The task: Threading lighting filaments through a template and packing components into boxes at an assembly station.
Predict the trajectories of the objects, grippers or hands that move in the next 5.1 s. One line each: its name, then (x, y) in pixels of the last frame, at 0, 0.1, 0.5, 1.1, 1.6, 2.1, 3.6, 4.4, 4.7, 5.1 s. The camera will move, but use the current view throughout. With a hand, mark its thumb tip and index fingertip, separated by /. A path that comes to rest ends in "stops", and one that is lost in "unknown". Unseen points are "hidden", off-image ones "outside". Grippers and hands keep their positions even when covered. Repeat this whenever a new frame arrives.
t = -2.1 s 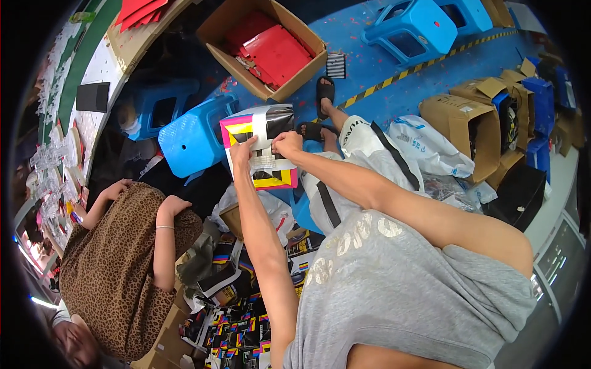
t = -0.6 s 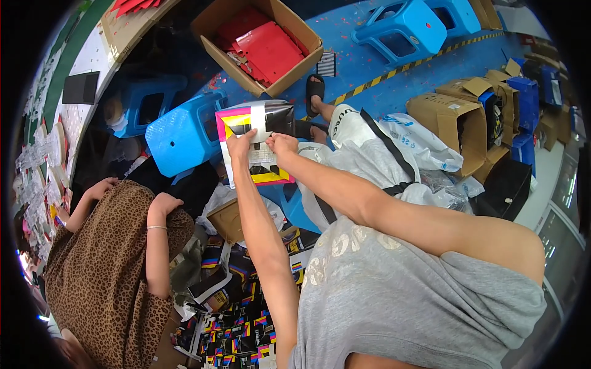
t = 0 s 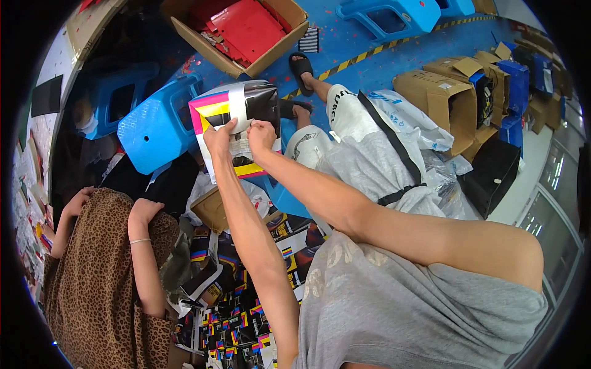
left hand: (234, 120)/(225, 121) (233, 121)/(224, 121) (232, 121)/(225, 124) (233, 123)/(223, 121) (231, 123)/(223, 119) (228, 120)/(222, 118) (239, 113)/(239, 109) (227, 115)/(227, 108) stops
right hand: (252, 122)/(249, 125) (251, 124)/(250, 126) (255, 126)/(252, 128) (249, 126)/(243, 128) (249, 132)/(248, 134) (249, 128)/(250, 132) (222, 131)/(220, 128) (234, 126)/(229, 125) (235, 124)/(229, 126) (233, 120)/(228, 123)

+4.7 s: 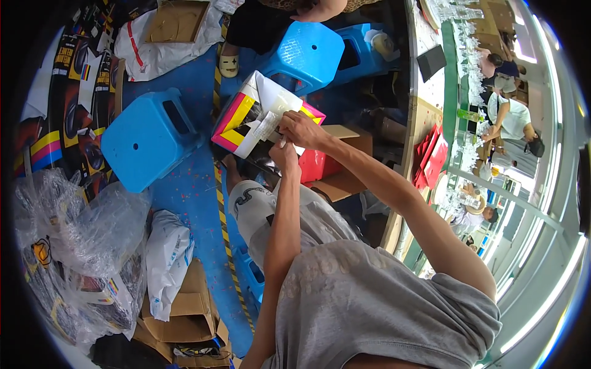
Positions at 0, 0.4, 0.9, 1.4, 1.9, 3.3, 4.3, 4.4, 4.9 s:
black, white, yellow and pink printed box: (265, 122) (267, 123) (270, 125) (270, 128) (268, 131) (277, 130) stops
left hand: (287, 132)/(288, 130) (291, 137)/(290, 135) (305, 152)/(304, 145) (259, 128)/(249, 121) (259, 137)/(252, 129) stops
right hand: (281, 133)/(284, 128) (284, 132)/(286, 128) (275, 113)/(275, 109) (269, 112)/(269, 109) (278, 137)/(279, 137) (271, 131)/(272, 131) (270, 135)/(273, 136) (271, 131)/(272, 132) (277, 136)/(277, 136)

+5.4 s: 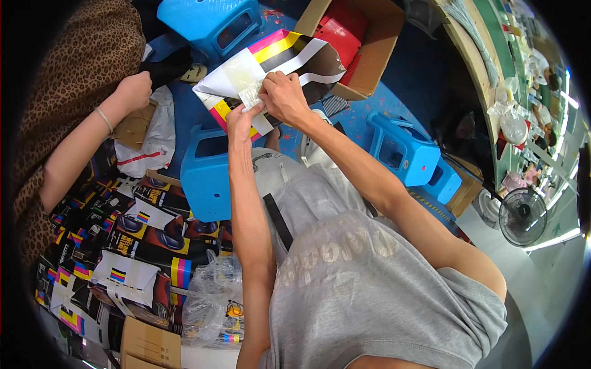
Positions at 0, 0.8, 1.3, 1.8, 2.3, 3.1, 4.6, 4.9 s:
left hand: (262, 102)/(259, 97) (261, 106)/(257, 100) (255, 106)/(251, 98) (255, 106)/(250, 100) (255, 106)/(252, 100) (262, 98)/(255, 93) (255, 124)/(250, 124) (256, 123)/(248, 120)
right hand: (263, 96)/(264, 94) (262, 99)/(264, 96) (257, 98)/(262, 95) (271, 90)/(272, 87) (261, 91)/(260, 91) (253, 78)/(253, 82) (250, 120)/(252, 115) (251, 124)/(251, 116)

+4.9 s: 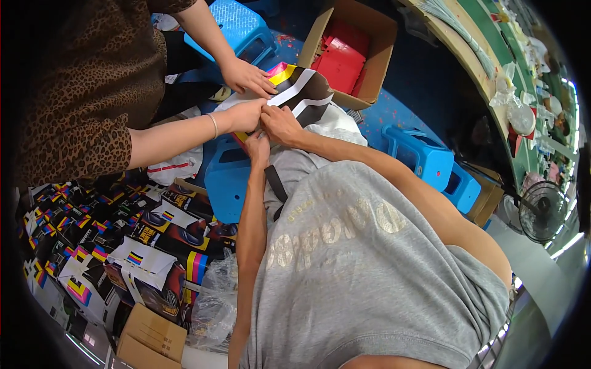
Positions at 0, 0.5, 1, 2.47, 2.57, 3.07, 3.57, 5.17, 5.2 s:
black, white, yellow and pink printed box: (281, 101) (273, 100) (273, 92) stops
clear ornament mounted on a square brown-backed board: hidden hidden hidden (507, 112) (507, 112) (505, 110) (494, 111) (502, 114) (503, 115)
crumpled white cloth: hidden hidden hidden (495, 82) (495, 82) (496, 70) (489, 64) stops
left hand: (268, 129)/(263, 127) (281, 147)/(277, 138) (275, 158)/(266, 138) (454, 47)/(451, 45) (466, 45)/(463, 42) (499, 101)/(500, 87) (493, 99)/(495, 88) (484, 87)/(495, 70) (486, 90)/(496, 72)
right hand: (263, 127)/(263, 121) (290, 123)/(290, 117) (334, 127)/(335, 126) (456, 178)/(454, 178) (441, 218)/(439, 214) (522, 125)/(520, 124) (510, 112)/(502, 108) (525, 115)/(517, 110) (527, 116)/(519, 111)

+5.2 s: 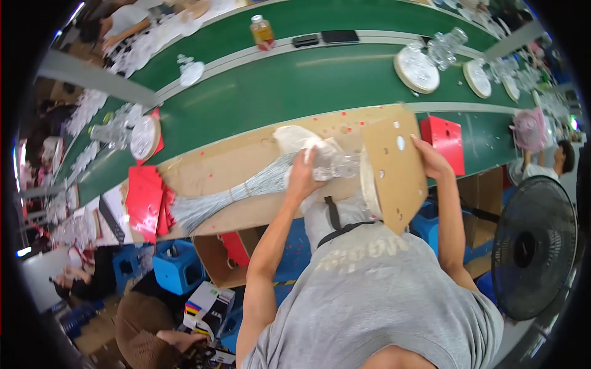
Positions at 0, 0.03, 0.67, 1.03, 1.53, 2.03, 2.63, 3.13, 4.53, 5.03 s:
clear ornament mounted on a square brown-backed board: (383, 168) (385, 167) (370, 163) (360, 158) (363, 160) (371, 148) (373, 144) (365, 147) (376, 157) (372, 164)
red template sheet with brown backing: (447, 144) (447, 144) (447, 144) (447, 144) (447, 144) (447, 144) (442, 144) (463, 132) (440, 137) (440, 137)
crumpled white cloth: (301, 141) (303, 142) hidden hidden hidden hidden (316, 180) stops
left hand: (320, 182)/(309, 146) (325, 182)/(314, 146) (313, 169)/(304, 154) (336, 196)/(305, 159) (348, 189)/(312, 158) (392, 188)/(389, 154) (382, 186)/(379, 153) (377, 207)/(379, 155) (387, 212)/(383, 184) (379, 219)/(378, 195)
right hand: (410, 136)/(396, 139) (414, 135)/(400, 137) (411, 128)/(404, 138) (401, 121)/(392, 132) (403, 130)/(406, 101) (387, 158)/(387, 124) (418, 153)/(434, 146) (464, 148)/(467, 145) (402, 165)/(391, 153) (324, 130)/(306, 134)

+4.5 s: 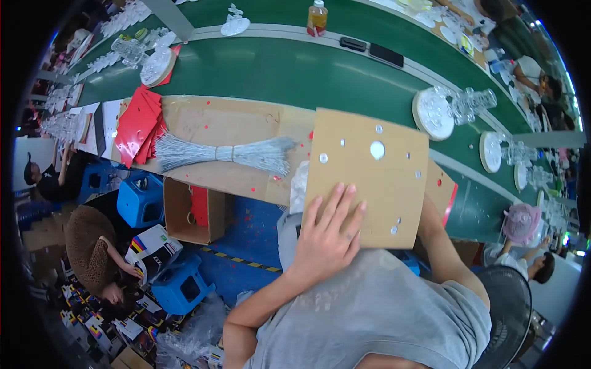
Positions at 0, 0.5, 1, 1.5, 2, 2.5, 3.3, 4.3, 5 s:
clear ornament mounted on a square brown-backed board: (368, 179) (362, 181) (360, 158) (374, 164) (368, 163) (366, 163) (379, 167) (365, 156) (369, 164)
single thin silver wire: hidden hidden (407, 127) (483, 198) (472, 191) (466, 189) (456, 165) (446, 188) (452, 199)
left hand: (353, 233)/(361, 205) (343, 236)/(352, 213) (365, 223)/(363, 184) (371, 217)/(388, 189) (371, 227)/(389, 199) (371, 230)/(387, 202) (366, 224)/(382, 199) (361, 228)/(380, 194) (374, 205)/(383, 197)
right hand: (388, 198)/(383, 182) (331, 131)/(313, 127) (453, 127)/(451, 124) (418, 193)/(415, 187) (413, 210)/(409, 195) (414, 213)/(416, 205) (396, 206)/(399, 199) (404, 212)/(404, 202) (396, 226)/(397, 213)

